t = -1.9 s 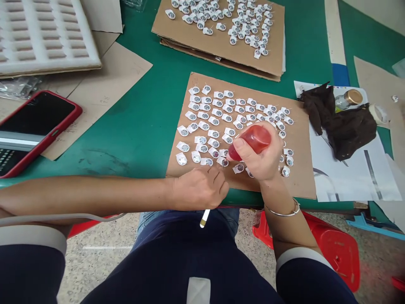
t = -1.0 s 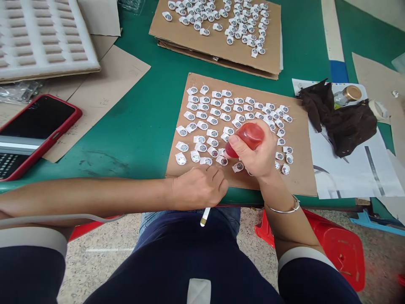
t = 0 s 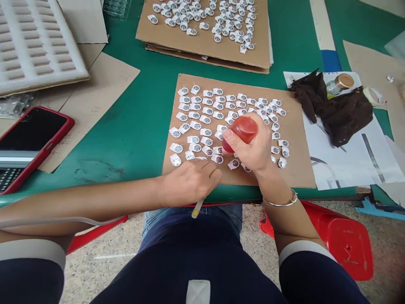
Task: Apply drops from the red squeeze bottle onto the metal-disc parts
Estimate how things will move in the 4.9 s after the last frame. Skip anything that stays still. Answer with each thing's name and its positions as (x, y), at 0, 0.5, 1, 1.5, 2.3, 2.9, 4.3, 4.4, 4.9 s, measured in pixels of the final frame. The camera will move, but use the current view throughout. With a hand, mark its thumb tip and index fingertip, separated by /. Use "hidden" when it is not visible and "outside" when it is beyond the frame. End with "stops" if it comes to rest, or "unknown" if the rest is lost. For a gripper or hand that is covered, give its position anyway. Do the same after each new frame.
red squeeze bottle: (240, 133) (240, 134) (254, 150) (260, 162) (257, 162) (256, 163) (253, 163) stops
metal tweezers with yellow end: (201, 201) (198, 190) (202, 171) (196, 165) (196, 165) (197, 162) (196, 156) (196, 155) (195, 149)
left hand: (212, 175)/(210, 182) (206, 171)/(205, 178) (213, 166)/(213, 172) (210, 165)/(212, 168) (208, 164)/(213, 169) (208, 163)/(212, 167) (209, 160)/(212, 164) (210, 160)/(212, 163) (211, 160)/(211, 160)
right hand: (222, 133)/(236, 127) (220, 136)/(236, 131) (234, 151)/(248, 138) (249, 157)/(261, 151) (244, 158)/(257, 151) (244, 158)/(256, 152) (240, 160)/(253, 152) stops

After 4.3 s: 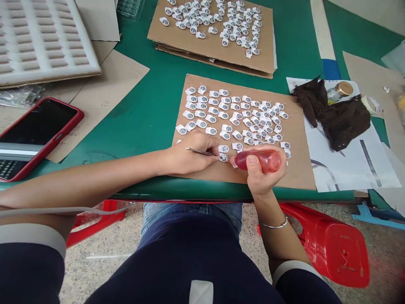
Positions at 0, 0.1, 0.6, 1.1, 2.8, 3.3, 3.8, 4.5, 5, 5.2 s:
red squeeze bottle: (258, 160) (257, 160) (256, 160) (291, 127) hidden hidden (248, 144) (232, 148) stops
metal tweezers with yellow end: (202, 152) (202, 151) (201, 145) (179, 167) hidden hidden (193, 204) (190, 209) stops
left hand: (215, 157)/(217, 160) (215, 157)/(217, 160) (217, 157)/(216, 157) (201, 160)/(201, 161) (203, 183)/(213, 182) (209, 184)/(212, 187) (203, 187)/(202, 187) (203, 181)/(198, 186) stops
right hand: (246, 156)/(258, 150) (245, 157)/(256, 150) (245, 158)/(258, 150) (294, 117)/(288, 111) unknown

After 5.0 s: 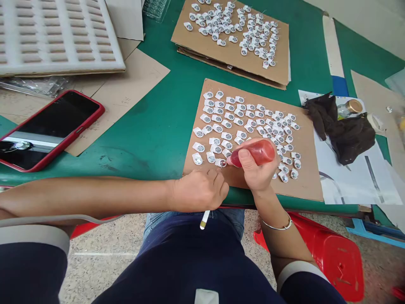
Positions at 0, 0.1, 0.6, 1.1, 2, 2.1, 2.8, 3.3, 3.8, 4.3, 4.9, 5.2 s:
red squeeze bottle: (253, 154) (253, 153) (255, 151) (255, 150) (254, 150) (255, 150) (254, 151) (258, 151) (260, 157) (268, 173) (262, 170) (262, 172)
metal tweezers with yellow end: (208, 211) (207, 211) (208, 209) (207, 207) (207, 209) (207, 208) (207, 208) (204, 204) (203, 173) (201, 168) stops
left hand: (222, 184)/(215, 189) (222, 184)/(215, 189) (222, 182)/(215, 187) (222, 180)/(215, 186) (222, 183)/(215, 188) (222, 183)/(215, 187) (221, 181)/(214, 187) (219, 179)/(213, 185) (217, 169)/(216, 174) (216, 166)/(218, 171) (213, 168)/(217, 172) (212, 168)/(217, 173)

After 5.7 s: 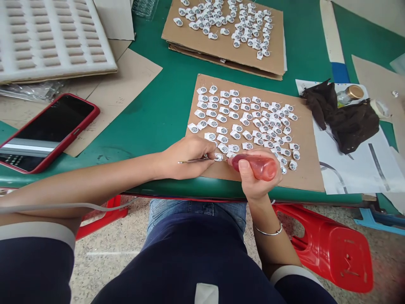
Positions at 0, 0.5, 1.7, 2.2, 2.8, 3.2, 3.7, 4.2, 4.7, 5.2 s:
red squeeze bottle: (255, 166) (256, 164) (252, 164) (252, 164) (328, 113) (288, 122) (278, 124) (252, 129) stops
metal tweezers with yellow end: (196, 160) (196, 156) (195, 147) (195, 147) (203, 144) (199, 151) (202, 163) (208, 185) stops
left hand: (208, 160)/(210, 165) (207, 159)/(210, 163) (211, 157)/(212, 159) (211, 157)/(212, 159) (220, 149)/(220, 150) (218, 151)/(219, 152) (217, 155)/(216, 159) (223, 161)/(216, 167) stops
right hand: (239, 161)/(250, 156) (241, 159)/(250, 154) (236, 160)/(244, 155) (237, 161)/(246, 154) (326, 105)/(310, 108) (285, 113)/(277, 115) (270, 118)/(267, 118) (237, 127)/(243, 125) stops

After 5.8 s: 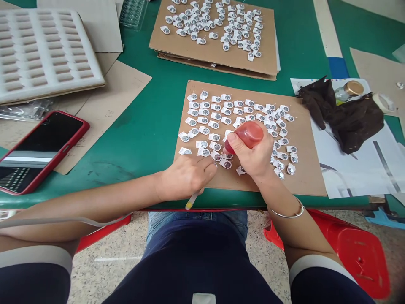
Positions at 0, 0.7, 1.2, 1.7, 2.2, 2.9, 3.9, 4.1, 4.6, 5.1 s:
red squeeze bottle: (245, 137) (242, 141) (263, 166) (255, 164) (254, 163) (252, 165) (250, 165) (248, 164) (249, 164) (251, 147)
metal tweezers with yellow end: (196, 193) (195, 180) (191, 165) (191, 165) (191, 165) (192, 162) (193, 159) (192, 159) (192, 160) (194, 194)
left hand: (207, 171)/(204, 175) (207, 167)/(207, 171) (209, 162)/(210, 164) (208, 163)/(210, 165) (208, 163)/(210, 164) (207, 162)/(210, 164) (208, 162)/(209, 163) (207, 161)/(209, 164) (207, 162)/(209, 164) (208, 172)/(205, 176)
right hand: (227, 135)/(238, 134) (223, 144)/(236, 137) (246, 163)/(259, 153) (239, 160)/(250, 153) (238, 160)/(250, 153) (237, 161)/(247, 154) (234, 163)/(244, 154) (233, 163)/(243, 154) (235, 162)/(245, 152) (237, 144)/(242, 141)

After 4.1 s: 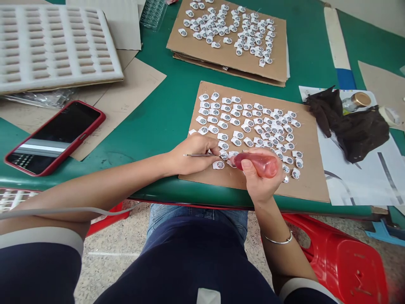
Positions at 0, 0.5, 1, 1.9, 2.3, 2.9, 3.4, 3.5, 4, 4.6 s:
red squeeze bottle: (257, 163) (258, 163) (261, 147) (255, 146) (305, 136) (328, 119) (320, 123) (321, 123) (276, 130) (263, 134)
metal tweezers with yellow end: (201, 155) (202, 156) (202, 188) (202, 190) (200, 186) (217, 165) (218, 167) (218, 167) (224, 192) (227, 195)
left hand: (215, 158)/(218, 160) (216, 159)/(218, 161) (217, 168)/(213, 172) (219, 168)/(214, 173) (218, 164)/(214, 169) (232, 159)/(233, 160) (231, 160)/(232, 161) (230, 161)/(232, 162) (232, 168)/(230, 173) (236, 169)/(232, 175)
right hand: (242, 161)/(253, 153) (244, 160)/(254, 151) (248, 143)/(252, 140) (243, 145)/(247, 141) (317, 124)/(299, 124) (329, 104)/(308, 114) (319, 111)/(300, 122) (317, 111)/(300, 121) (259, 127)/(260, 133) (244, 134)/(247, 137)

